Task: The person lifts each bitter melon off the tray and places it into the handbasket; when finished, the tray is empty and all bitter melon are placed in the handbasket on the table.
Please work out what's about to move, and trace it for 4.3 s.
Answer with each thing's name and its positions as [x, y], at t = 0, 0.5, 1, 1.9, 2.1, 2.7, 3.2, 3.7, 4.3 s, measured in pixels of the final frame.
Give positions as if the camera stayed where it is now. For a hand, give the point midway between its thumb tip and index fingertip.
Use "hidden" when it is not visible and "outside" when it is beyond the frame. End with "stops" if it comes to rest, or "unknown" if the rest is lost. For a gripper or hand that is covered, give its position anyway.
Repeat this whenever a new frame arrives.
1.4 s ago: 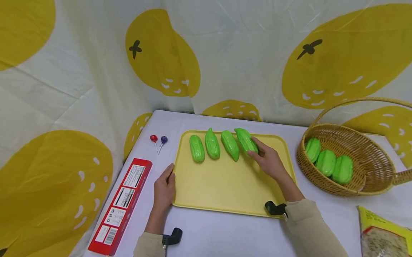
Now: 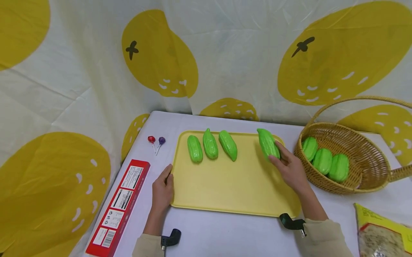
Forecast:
green bitter melon: [269, 145] [277, 145] [289, 144] [316, 149] [324, 150] [347, 153] [347, 157] [353, 159] [351, 160]
right hand: [277, 149] [286, 150] [297, 150] [328, 154] [334, 155] [357, 157] [357, 159] [363, 160] [361, 160]

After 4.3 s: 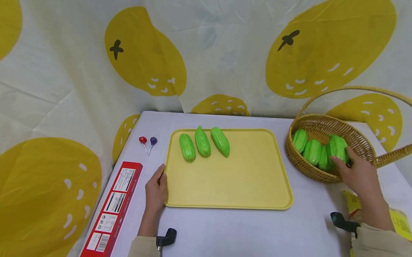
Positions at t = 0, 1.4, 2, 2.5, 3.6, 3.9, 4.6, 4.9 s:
green bitter melon: [338, 151] [345, 156] [343, 160] stops
right hand: [348, 150] [347, 148] [325, 145] [293, 143] [245, 139] [239, 138] [230, 142] [228, 143]

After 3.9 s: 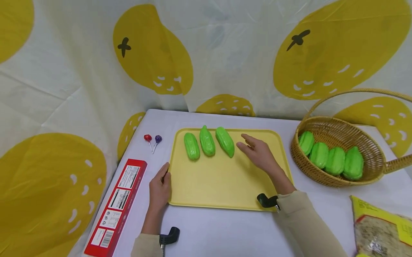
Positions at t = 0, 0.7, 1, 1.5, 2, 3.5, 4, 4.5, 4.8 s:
green bitter melon: [225, 141] [225, 141] [225, 141] [225, 140] [224, 141] [232, 142] [241, 141] [254, 140] [260, 139]
right hand: [244, 139] [235, 142] [233, 143] [232, 142] [232, 143] [239, 146] [249, 146] [261, 145] [268, 143]

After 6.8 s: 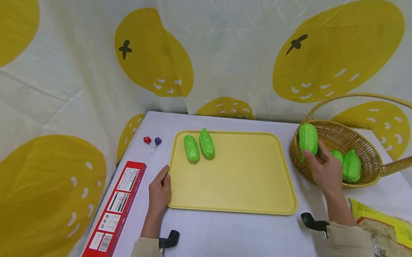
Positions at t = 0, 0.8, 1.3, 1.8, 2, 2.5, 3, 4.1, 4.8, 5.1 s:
right hand: [317, 145] [321, 143] [316, 144] [315, 145] [317, 145] [320, 146] [323, 145] [287, 141] [252, 145] [244, 146]

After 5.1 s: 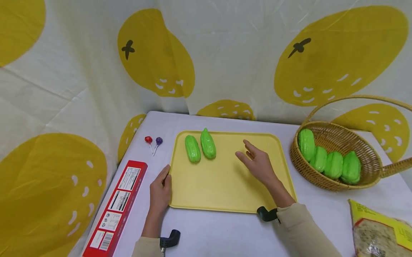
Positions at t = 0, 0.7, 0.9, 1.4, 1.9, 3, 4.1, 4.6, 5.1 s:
green bitter melon: [208, 144] [208, 144] [208, 144] [208, 144] [208, 144] [210, 145] [227, 144] [241, 142] [257, 141]
right hand: [245, 147] [224, 145] [220, 143] [216, 142] [213, 144] [215, 144] [234, 145] [248, 144] [266, 144]

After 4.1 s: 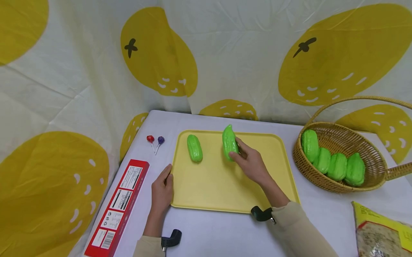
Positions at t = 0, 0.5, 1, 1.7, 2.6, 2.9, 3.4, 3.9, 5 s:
green bitter melon: [230, 143] [244, 143] [260, 142] [289, 140] [326, 144] [330, 147] [329, 151] stops
right hand: [237, 145] [251, 145] [269, 144] [300, 142] [338, 146] [341, 149] [341, 151] [340, 152] [345, 145]

